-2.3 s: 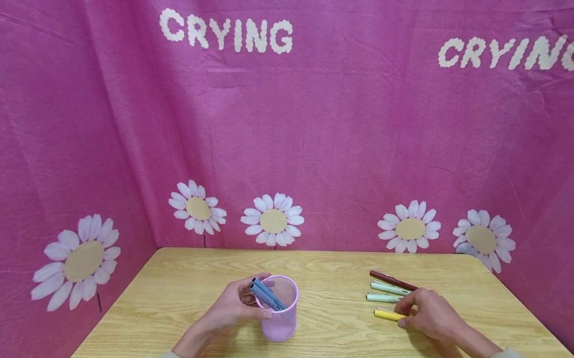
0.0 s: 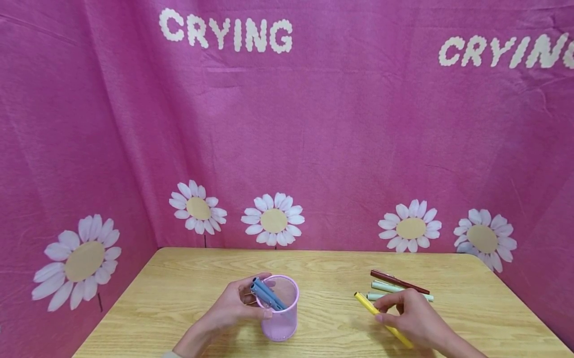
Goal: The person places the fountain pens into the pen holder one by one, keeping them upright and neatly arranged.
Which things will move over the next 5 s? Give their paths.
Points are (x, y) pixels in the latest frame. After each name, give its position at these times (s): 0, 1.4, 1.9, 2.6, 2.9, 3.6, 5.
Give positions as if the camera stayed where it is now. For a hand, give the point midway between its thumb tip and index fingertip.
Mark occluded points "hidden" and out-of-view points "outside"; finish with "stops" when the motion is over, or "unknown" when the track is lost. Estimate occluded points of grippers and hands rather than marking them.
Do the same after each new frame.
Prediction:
yellow fountain pen: (380, 317) (354, 309) (344, 304) (332, 299) (325, 294) (307, 278) (286, 270)
right hand: (373, 307) (349, 296) (339, 291) (328, 288) (322, 282) (307, 269) (287, 258)

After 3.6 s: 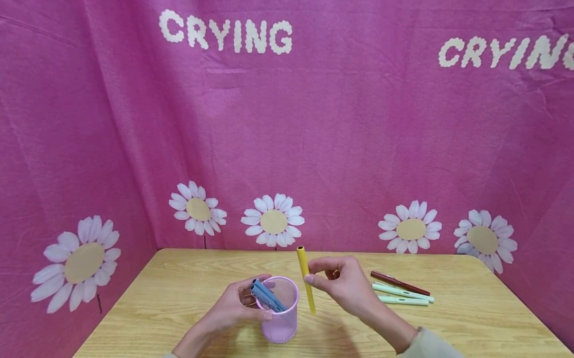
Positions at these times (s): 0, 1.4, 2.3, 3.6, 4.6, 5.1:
yellow fountain pen: (307, 279) (286, 272) (285, 282) (268, 306) stops
right hand: (307, 270) (287, 260) (287, 271) (291, 284) (341, 294) (359, 301)

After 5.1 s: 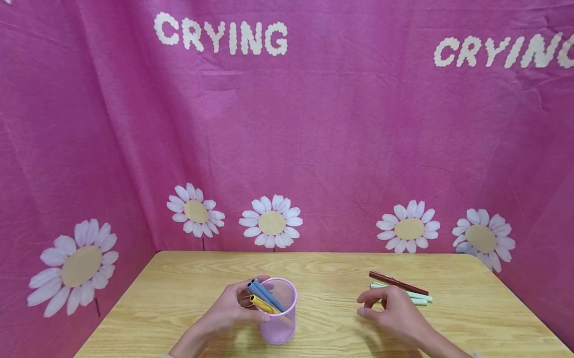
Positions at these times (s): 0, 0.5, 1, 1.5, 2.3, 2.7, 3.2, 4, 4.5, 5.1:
mint green fountain pen: (414, 301) (414, 301) (414, 301) (414, 301) (389, 302) (388, 303) (384, 307) (384, 308) (383, 308) (380, 312)
right hand: (357, 302) (371, 305) (383, 300) (387, 296) (383, 297) (383, 298) (383, 303) (381, 305) (381, 306) (377, 307)

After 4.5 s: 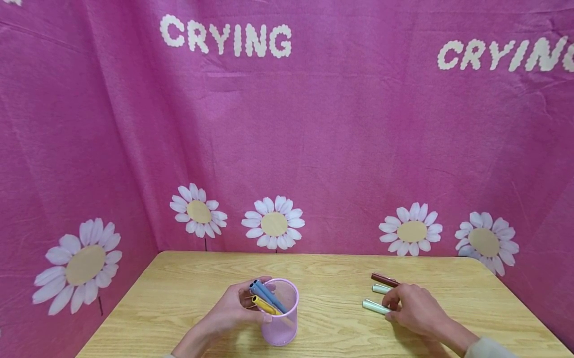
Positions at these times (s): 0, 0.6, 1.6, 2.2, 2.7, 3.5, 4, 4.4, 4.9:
mint green fountain pen: (387, 310) (384, 313) (377, 311) (371, 313) (367, 311) (350, 306) (335, 301) (322, 296) (310, 283)
right hand: (384, 308) (379, 309) (372, 308) (366, 309) (359, 304) (343, 295) (330, 290) (319, 286) (310, 274)

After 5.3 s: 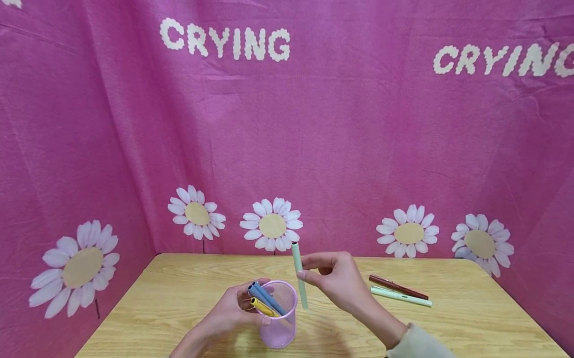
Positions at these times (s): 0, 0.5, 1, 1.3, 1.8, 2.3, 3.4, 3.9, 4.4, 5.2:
mint green fountain pen: (300, 275) (291, 269) (284, 272) (283, 276) (283, 281) (282, 284) (271, 302) stops
right hand: (300, 266) (291, 258) (286, 260) (285, 263) (284, 270) (283, 273) (297, 282) (322, 289) (345, 294) (374, 294)

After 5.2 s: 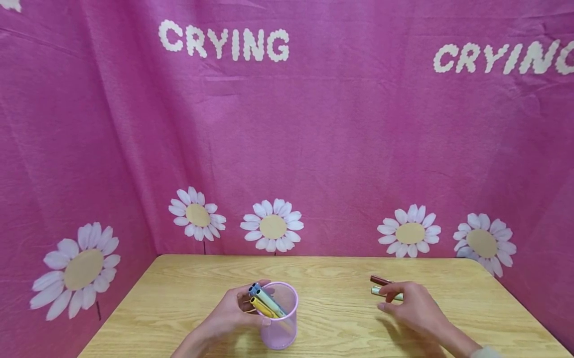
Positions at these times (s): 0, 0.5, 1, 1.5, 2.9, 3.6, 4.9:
mint green fountain pen: (397, 296) (397, 296) (395, 295) (394, 299) (391, 308) (389, 311) (381, 315)
right hand: (376, 295) (388, 291) (389, 292) (390, 295) (387, 304) (386, 308) (377, 313)

